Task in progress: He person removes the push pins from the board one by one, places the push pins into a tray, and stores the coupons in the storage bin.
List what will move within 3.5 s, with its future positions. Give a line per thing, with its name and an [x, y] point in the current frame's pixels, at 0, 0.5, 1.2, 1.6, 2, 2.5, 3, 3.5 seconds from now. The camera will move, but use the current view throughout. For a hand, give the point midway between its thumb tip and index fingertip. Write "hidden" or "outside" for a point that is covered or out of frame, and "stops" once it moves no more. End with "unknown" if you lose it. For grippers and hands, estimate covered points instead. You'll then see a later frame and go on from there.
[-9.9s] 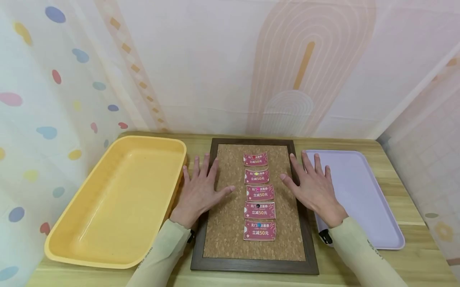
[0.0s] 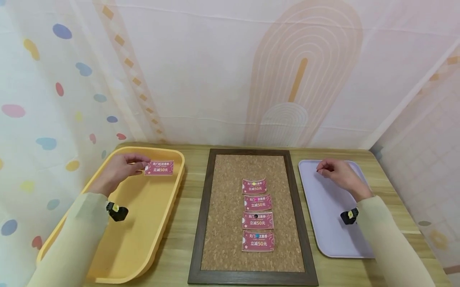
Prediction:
left hand: [139, 163] [138, 169] [141, 171] [141, 171] [144, 160] [165, 155] [189, 156] [211, 164]
right hand: [307, 171] [304, 172] [304, 173] [303, 173] [305, 169] [297, 166] [287, 166] [271, 170]

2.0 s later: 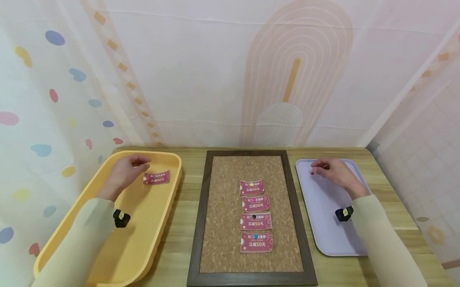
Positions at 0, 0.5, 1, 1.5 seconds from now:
left hand: [141, 163] [162, 158] [185, 158] [207, 166]
right hand: [302, 168] [294, 166] [284, 166] [268, 170]

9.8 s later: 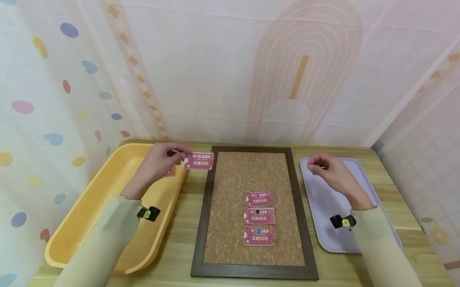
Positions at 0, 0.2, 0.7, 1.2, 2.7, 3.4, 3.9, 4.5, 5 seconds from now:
pink coupon: [199, 161] [191, 161] [174, 163] [164, 167] [156, 184] stops
yellow push pin: [308, 166] [311, 166] [318, 166] [323, 167] [323, 175] stops
left hand: [178, 154] [170, 155] [155, 157] [145, 162] [140, 179] [138, 177] [144, 161] [174, 167] [201, 181]
right hand: [297, 166] [300, 166] [306, 166] [311, 166] [311, 174] [310, 175] [311, 171] [302, 169] [290, 173]

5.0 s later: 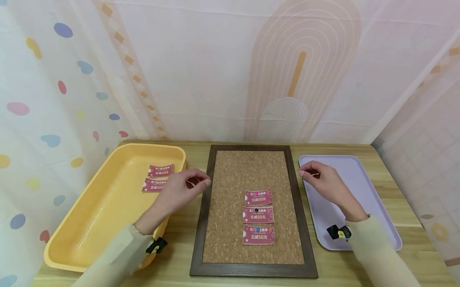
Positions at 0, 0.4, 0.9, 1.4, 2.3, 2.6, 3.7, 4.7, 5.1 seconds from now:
left hand: [200, 181] [218, 192] [229, 196] [233, 195] stops
right hand: [289, 172] [276, 178] [261, 185] [251, 188] [248, 192] [247, 193] [247, 193] [247, 194] [250, 191]

